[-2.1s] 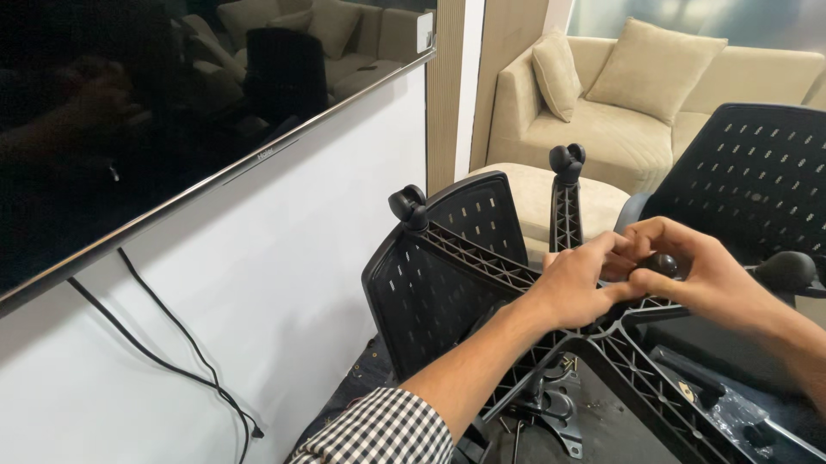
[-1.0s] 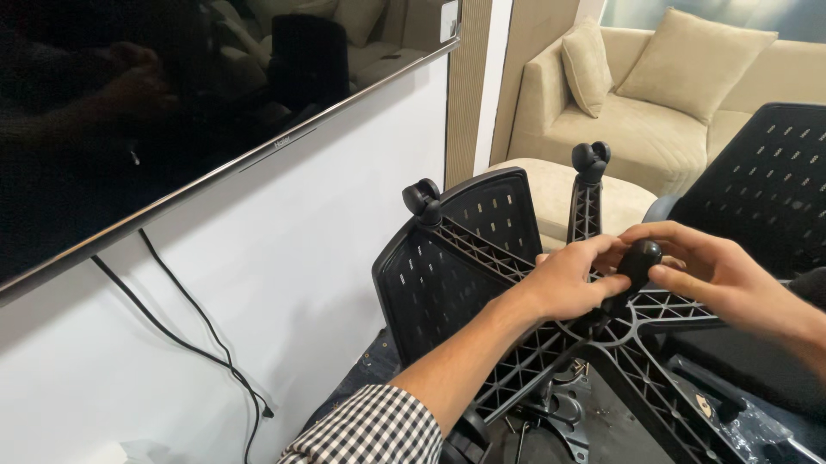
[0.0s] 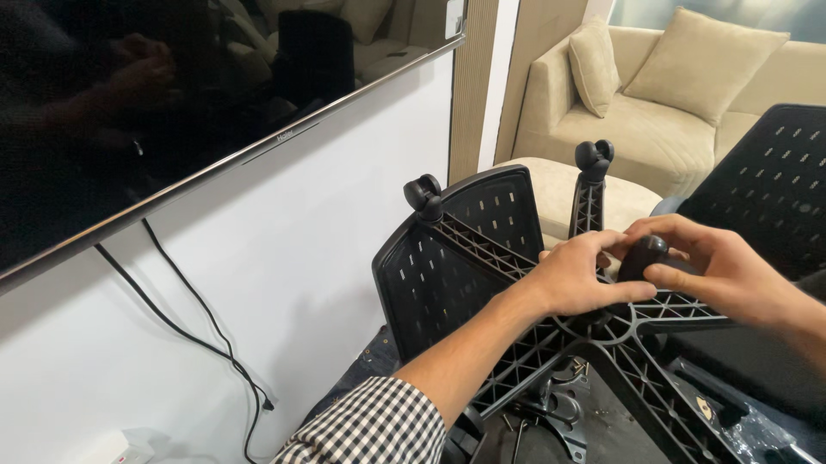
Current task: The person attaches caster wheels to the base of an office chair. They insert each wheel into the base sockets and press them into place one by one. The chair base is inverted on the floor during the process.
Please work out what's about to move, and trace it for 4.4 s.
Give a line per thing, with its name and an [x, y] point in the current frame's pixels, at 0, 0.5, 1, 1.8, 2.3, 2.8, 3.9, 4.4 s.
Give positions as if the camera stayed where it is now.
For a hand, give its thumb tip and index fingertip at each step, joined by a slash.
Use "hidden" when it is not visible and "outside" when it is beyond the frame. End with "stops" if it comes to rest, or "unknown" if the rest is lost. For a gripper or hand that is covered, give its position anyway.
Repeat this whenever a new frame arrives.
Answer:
black-handled screwdriver: [640, 258] [647, 260] [652, 262] [640, 255] [644, 260] [642, 264] [651, 261] [655, 268]
left hand: [646, 298]/[625, 240] [647, 301]/[631, 246] [653, 305]/[638, 242] [636, 285]/[630, 242] [638, 297]/[631, 248] [649, 306]/[624, 251] [633, 281]/[642, 237] [654, 291]/[647, 256]

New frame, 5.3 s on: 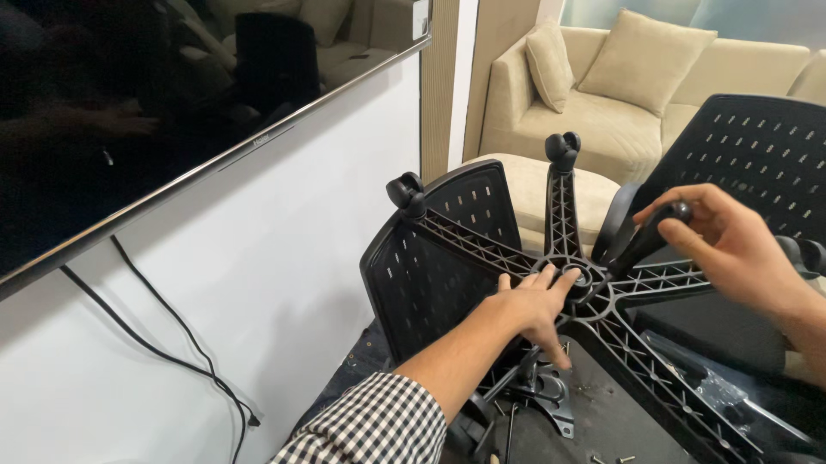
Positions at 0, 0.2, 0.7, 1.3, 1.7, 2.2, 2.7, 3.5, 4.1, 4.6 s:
black-handled screwdriver: [643, 241] [681, 224] [643, 262] [632, 254] [631, 251] [617, 243] [615, 255] [618, 242] [621, 244] [611, 238]
black five-star chair base with casters: [573, 286] [573, 289] [575, 288] [552, 268] stops
left hand: [563, 372]/[573, 269] [546, 366]/[571, 270] [524, 356]/[575, 272] [634, 282]/[626, 234] [628, 279]/[605, 242] [621, 264]/[607, 229] [621, 281]/[606, 235] [618, 266]/[602, 219] [619, 264]/[606, 225] [619, 258]/[595, 222]
right hand: [664, 227]/[658, 208] [708, 202]/[706, 185] [661, 248]/[663, 225] [624, 262]/[630, 239] [620, 260]/[632, 234] [627, 263]/[619, 226] [619, 262]/[627, 234] [625, 254]/[627, 220] [616, 252]/[628, 222] [628, 251]/[623, 224]

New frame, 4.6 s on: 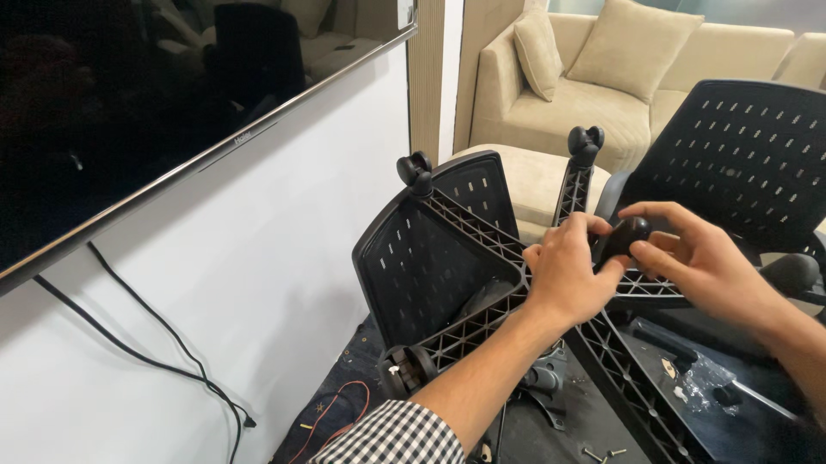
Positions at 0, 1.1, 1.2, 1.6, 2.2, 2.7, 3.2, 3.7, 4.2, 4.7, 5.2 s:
black-handled screwdriver: [621, 240] [638, 250] [636, 245] [630, 247] [614, 246] [618, 244] [612, 241] [619, 239] [627, 249] stops
left hand: [630, 261]/[604, 223] [630, 276]/[618, 241] [629, 266]/[619, 230] [627, 268]/[619, 228] [624, 270]/[607, 227] [620, 268]/[606, 228] [619, 263]/[607, 219] [615, 265]/[611, 233] [632, 276]/[619, 227] [634, 278]/[616, 222] [630, 272]/[613, 229]
right hand: [639, 253]/[632, 224] [617, 259]/[629, 234] [627, 257]/[627, 232] [627, 261]/[627, 227] [621, 259]/[620, 226] [622, 257]/[623, 224] [622, 258]/[613, 218] [624, 257]/[623, 224] [624, 258]/[637, 230] [615, 249]/[631, 222] [627, 253]/[630, 220]

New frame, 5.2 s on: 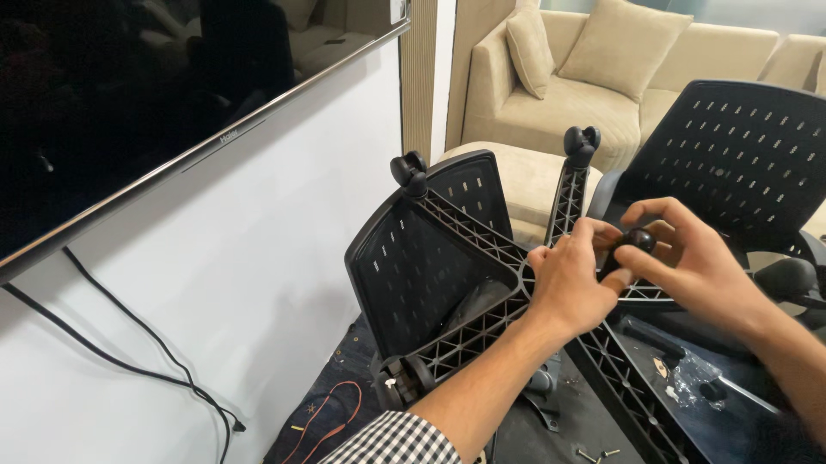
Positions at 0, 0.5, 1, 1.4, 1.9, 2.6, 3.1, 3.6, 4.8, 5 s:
black-handled screwdriver: [627, 249] [632, 252] [626, 246] [626, 245] [624, 252] [628, 256] [690, 237] [686, 245] [642, 259] [645, 265]
black five-star chair base with casters: [556, 277] [556, 277] [556, 277] [556, 277] [556, 277] [556, 277] [569, 283] [577, 280] [559, 274] [559, 274]
left hand: [632, 277]/[614, 233] [641, 274]/[631, 232] [639, 274]/[614, 225] [628, 265]/[617, 223] [632, 272]/[619, 227] [629, 277]/[607, 214] [580, 322]/[548, 263] [559, 307]/[539, 241] [641, 281]/[631, 241] [645, 287]/[641, 245]
right hand: [627, 257]/[631, 224] [633, 255]/[624, 226] [634, 247]/[633, 222] [630, 253]/[630, 225] [629, 264]/[637, 232] [628, 270]/[621, 234] [719, 219]/[734, 201] [710, 235]/[730, 214] [653, 275]/[654, 237] [638, 276]/[657, 240]

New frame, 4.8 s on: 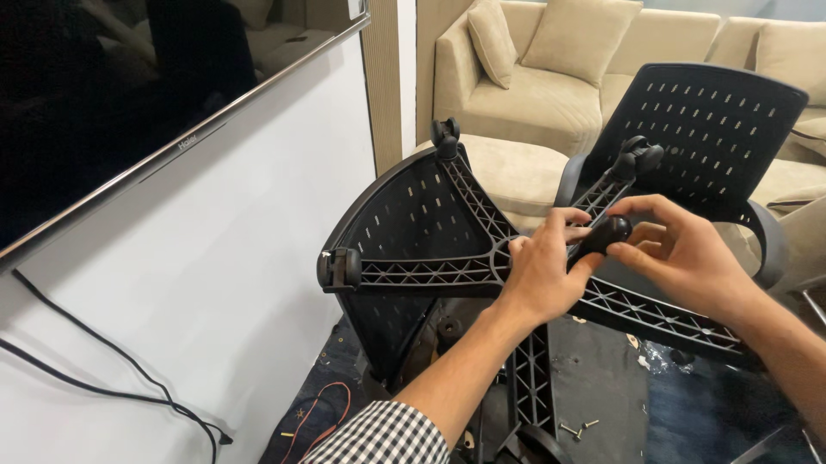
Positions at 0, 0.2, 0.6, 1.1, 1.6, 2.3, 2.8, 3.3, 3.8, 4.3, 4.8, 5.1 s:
black-handled screwdriver: [601, 238] [605, 243] [597, 233] [588, 223] [584, 228] [588, 224] [587, 231] [583, 228] [591, 222] stops
left hand: [602, 260]/[590, 222] [606, 265]/[599, 225] [594, 256]/[584, 212] [592, 250]/[580, 208] [587, 254]/[576, 212] [595, 248]/[584, 202] [600, 257]/[579, 208] [592, 247]/[582, 208] [591, 244]/[584, 207] [599, 250]/[590, 207] [588, 246]/[578, 205] [588, 256]/[579, 209]
right hand: [613, 253]/[612, 216] [600, 255]/[615, 219] [599, 245]/[612, 209] [596, 241]/[596, 200] [597, 243]/[595, 208] [594, 232]/[592, 201] [593, 235]/[594, 206] [594, 239]/[597, 207] [590, 232]/[609, 205] [601, 219]/[612, 196] [587, 235]/[594, 196] [581, 235]/[600, 209]

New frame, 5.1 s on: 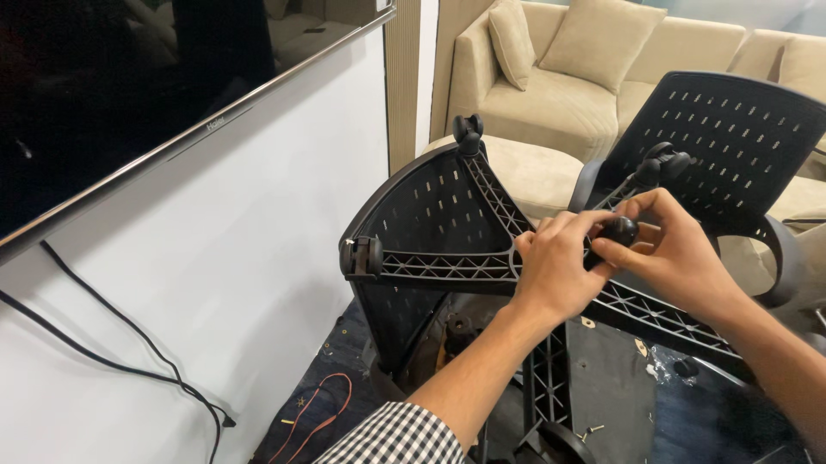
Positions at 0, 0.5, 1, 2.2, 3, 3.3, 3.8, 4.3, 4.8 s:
black-handled screwdriver: [613, 235] [612, 230] [611, 230] [608, 236] [614, 235] [622, 250] [610, 243] [612, 249] [630, 256]
left hand: [609, 263]/[603, 216] [609, 253]/[601, 213] [608, 251]/[608, 210] [613, 261]/[605, 216] [620, 263]/[603, 219] [623, 276]/[602, 242] [611, 268]/[588, 228] [623, 272]/[588, 223] [615, 270]/[625, 240]
right hand: [604, 242]/[623, 217] [613, 242]/[623, 206] [614, 247]/[617, 209] [618, 249]/[622, 217] [617, 246]/[626, 213] [607, 255]/[620, 218] [614, 259]/[616, 215] [611, 262]/[608, 222] [626, 276]/[638, 245]

